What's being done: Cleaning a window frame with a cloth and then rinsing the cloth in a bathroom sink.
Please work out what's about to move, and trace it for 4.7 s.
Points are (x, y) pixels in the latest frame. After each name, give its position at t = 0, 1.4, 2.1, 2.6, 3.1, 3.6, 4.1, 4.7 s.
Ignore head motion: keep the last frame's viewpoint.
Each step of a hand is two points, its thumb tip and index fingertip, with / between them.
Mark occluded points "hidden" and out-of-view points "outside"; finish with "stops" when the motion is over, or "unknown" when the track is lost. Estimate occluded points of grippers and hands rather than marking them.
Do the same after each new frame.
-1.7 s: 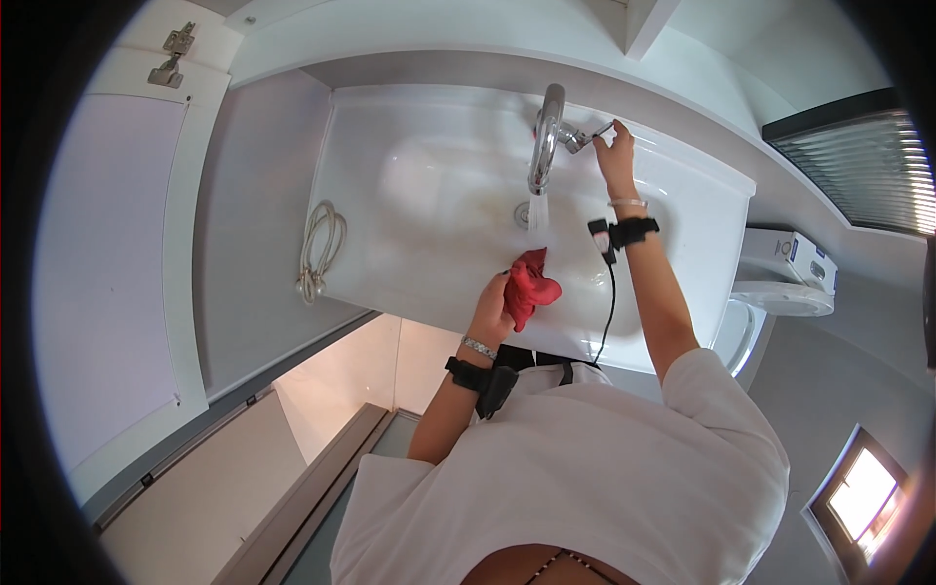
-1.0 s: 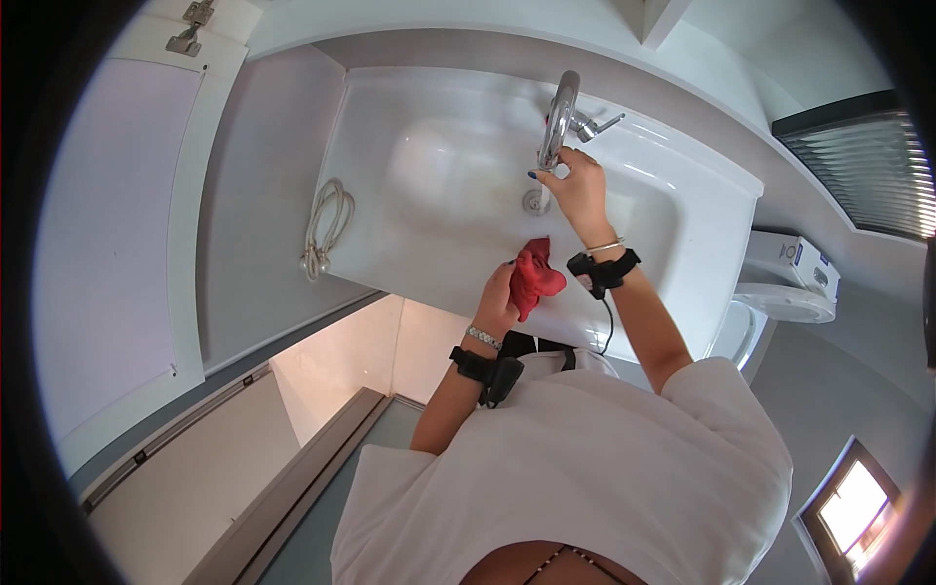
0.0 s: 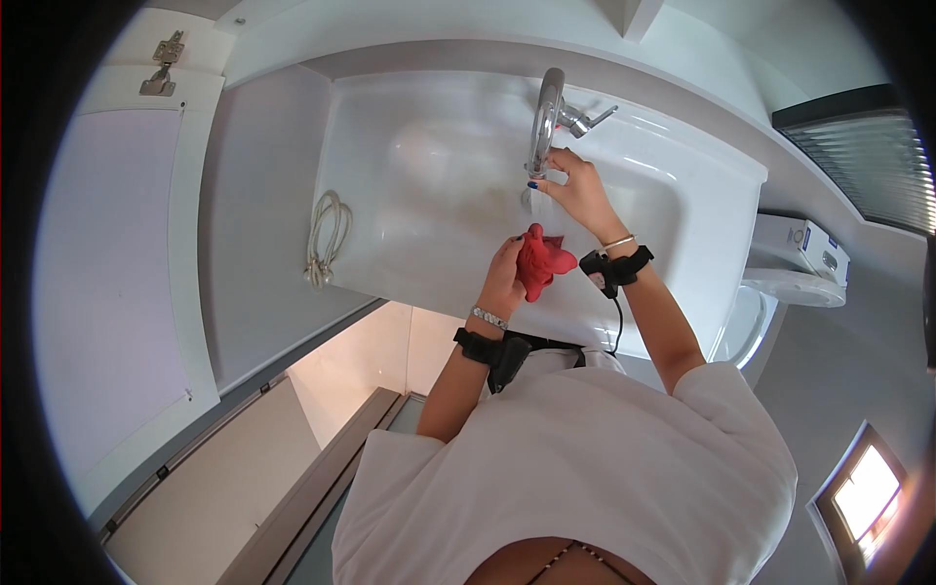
red cloth: (543, 260) (543, 203) (542, 209) (541, 219) (549, 210) (547, 219) (542, 206) (526, 190)
left hand: (518, 238)/(529, 234) (525, 188)/(540, 192) (529, 187)/(545, 182) (502, 190)/(527, 192) (517, 183)/(535, 190) (527, 192)/(545, 196) (508, 173)/(535, 182) (530, 182)/(550, 191)
right hand: (534, 184)/(539, 155) (540, 204)/(539, 196) (566, 207)/(557, 201) (541, 216)/(542, 201) (577, 204)/(583, 195) (557, 207)/(572, 196) (549, 204)/(561, 177) (523, 189)/(534, 185)

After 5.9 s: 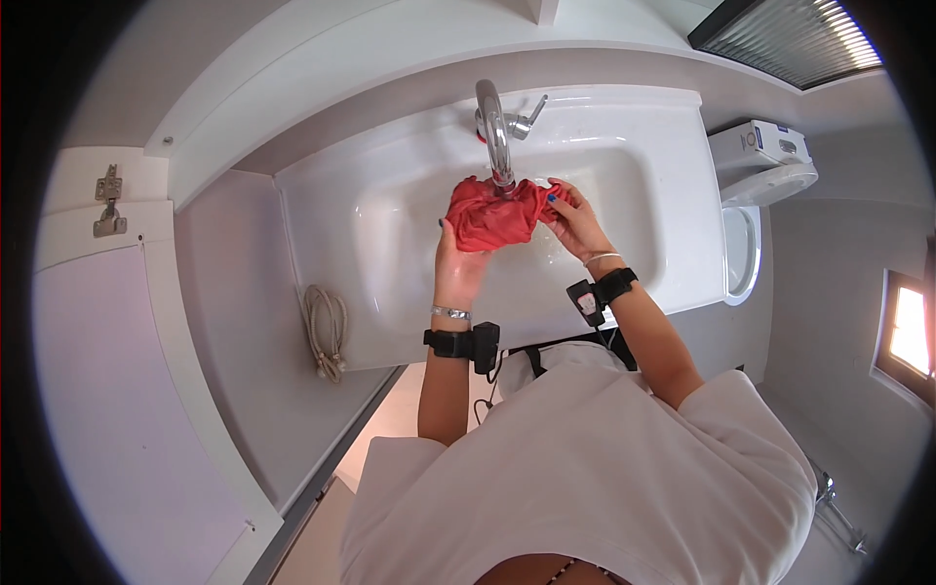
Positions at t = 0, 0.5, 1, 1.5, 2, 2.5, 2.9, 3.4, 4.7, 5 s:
red cloth: (497, 214) (494, 233) (501, 228) (517, 249) (503, 256) (476, 261) (510, 269) (540, 239) (540, 267) (552, 273)
left hand: (441, 218)/(472, 204) (486, 203)/(506, 194) (512, 217)/(500, 206) (496, 237)/(502, 244) (475, 270)/(502, 257) (477, 261)/(495, 250) (465, 273)/(473, 262) (553, 274)/(526, 234) (516, 247)/(528, 237) (531, 263)/(542, 255)
right hand: (552, 198)/(549, 180) (503, 222)/(497, 204) (547, 123)/(551, 108) (534, 218)/(529, 228) (492, 285)/(488, 249) (468, 272)/(477, 263) (531, 253)/(523, 235) (540, 265)/(523, 244) (528, 278)/(522, 258) (535, 280)/(537, 269)

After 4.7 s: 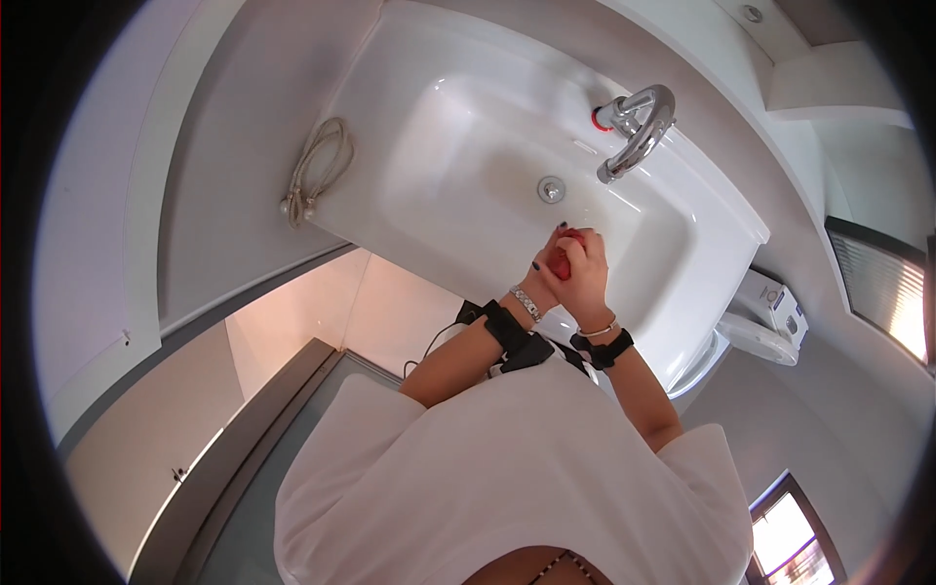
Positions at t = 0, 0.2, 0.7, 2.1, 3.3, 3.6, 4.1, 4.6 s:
red cloth: (563, 256) (561, 266) (542, 263) (216, 400) (159, 330) (152, 367) (150, 394) (148, 418)
left hand: (553, 223)/(568, 224) (547, 244)/(561, 245) (520, 259)/(516, 243) (212, 395)/(211, 397) (156, 333)/(155, 333) (152, 366)/(149, 367) (125, 390)/(124, 386) (165, 426)/(166, 426)
right hand: (550, 258)/(561, 239) (547, 263)/(555, 255) (558, 247)/(559, 241) (205, 356)/(193, 353) (157, 321)/(155, 317) (155, 362)/(153, 360) (140, 380)/(140, 377) (147, 419)/(147, 420)

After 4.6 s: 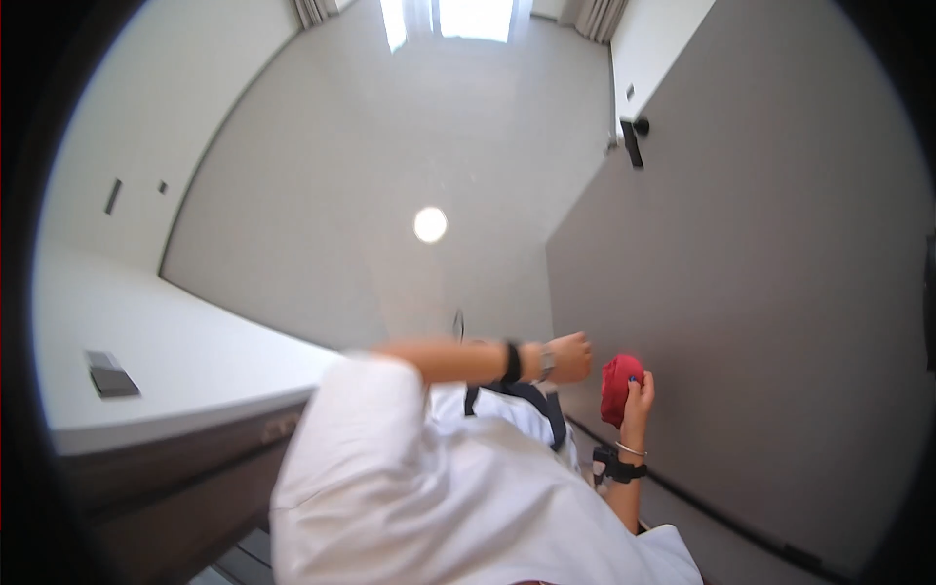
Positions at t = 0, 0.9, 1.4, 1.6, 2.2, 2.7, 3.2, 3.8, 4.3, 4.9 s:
red cloth: (620, 386) (427, 83) (436, 75) (432, 56) outside outside outside outside outside outside
left hand: (573, 373)/(575, 366) (413, 152)/(412, 111) (420, 92)/(416, 86) (406, 80)/(405, 75) (428, 7)/outside outside outside outside outside outside
right hand: (630, 380)/(630, 375) (453, 104)/(448, 93) (457, 62)/(454, 59) (448, 46)/(446, 42) (477, 0)/outside outside outside outside outside outside

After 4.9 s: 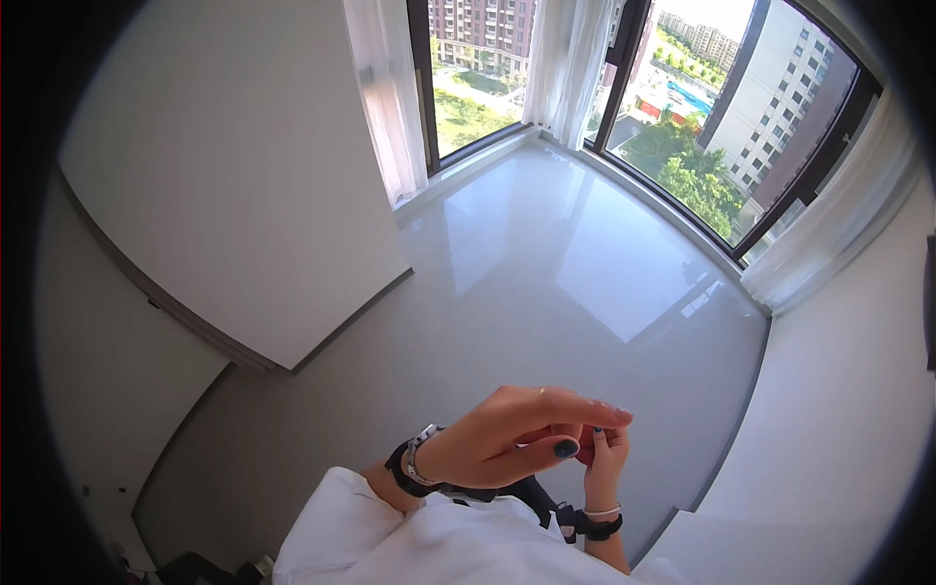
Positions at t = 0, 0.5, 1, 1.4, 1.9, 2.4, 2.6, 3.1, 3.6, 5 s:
red cloth: (582, 437) (600, 275) (575, 214) (609, 153) (520, 89) (545, 100) (548, 104) (517, 74) (520, 95) (503, 71)
dark-framed window sash with handle: (421, 51) (421, 51) (421, 51) (421, 51) (421, 51) outside (387, 19) (390, 33) (406, 6) outside
left hand: (571, 443)/(616, 419) (522, 108)/(512, 75) (471, 63)/(463, 52) (464, 36)/(455, 23) outside outside outside outside outside outside
right hand: (602, 424)/(600, 421) (614, 267)/(613, 263) (623, 203)/(624, 199) (615, 143)/(615, 142) (553, 83)/(554, 83) (554, 98)/(552, 100) (560, 89)/(561, 91) (526, 68)/(524, 68) (519, 79)/(518, 78) (506, 65)/(506, 65)

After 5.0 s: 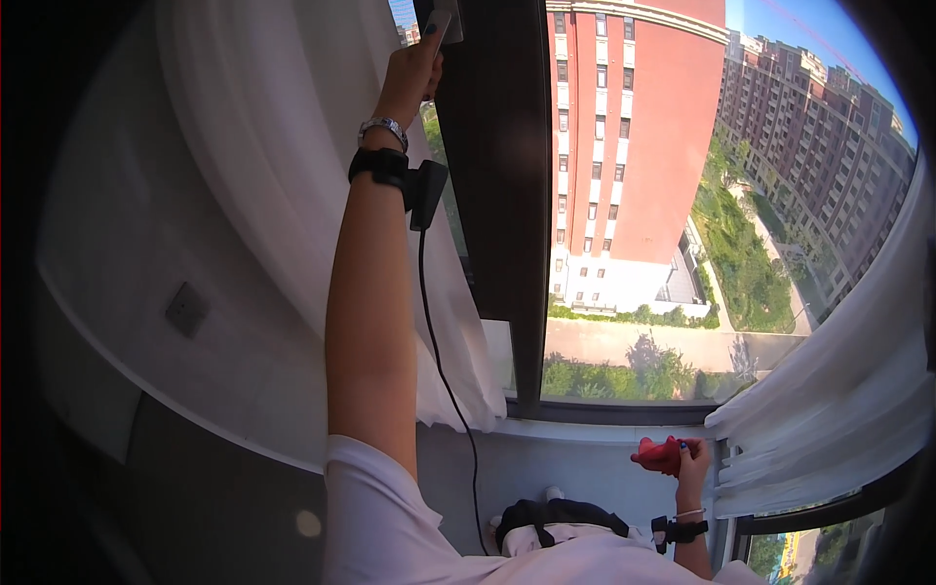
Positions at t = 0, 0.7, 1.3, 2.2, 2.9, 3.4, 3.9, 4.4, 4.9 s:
red cloth: (661, 455) (614, 505) (641, 479) (591, 442) (551, 412) (556, 414) (514, 376) (430, 374) (381, 303)
dark-framed window sash with handle: (465, 132) (468, 126) (432, 143) (161, 298) (160, 361) (154, 364) (171, 358) stops
left hand: (436, 28)/(435, 67) (457, 61)/(440, 77) (382, 57)/(368, 53) (83, 364)/(69, 342) (245, 480)/(211, 518) (186, 483)/(159, 506) (525, 412)/(494, 369) (428, 366)/(418, 355) (387, 310)/(357, 282)
right hand: (683, 444)/(682, 444) (653, 487)/(653, 484) (662, 468)/(661, 467) (614, 424)/(614, 425) (568, 399)/(567, 397) (564, 382)/(561, 381) (528, 341)/(525, 338) (466, 375)/(473, 341) (390, 327)/(394, 278)

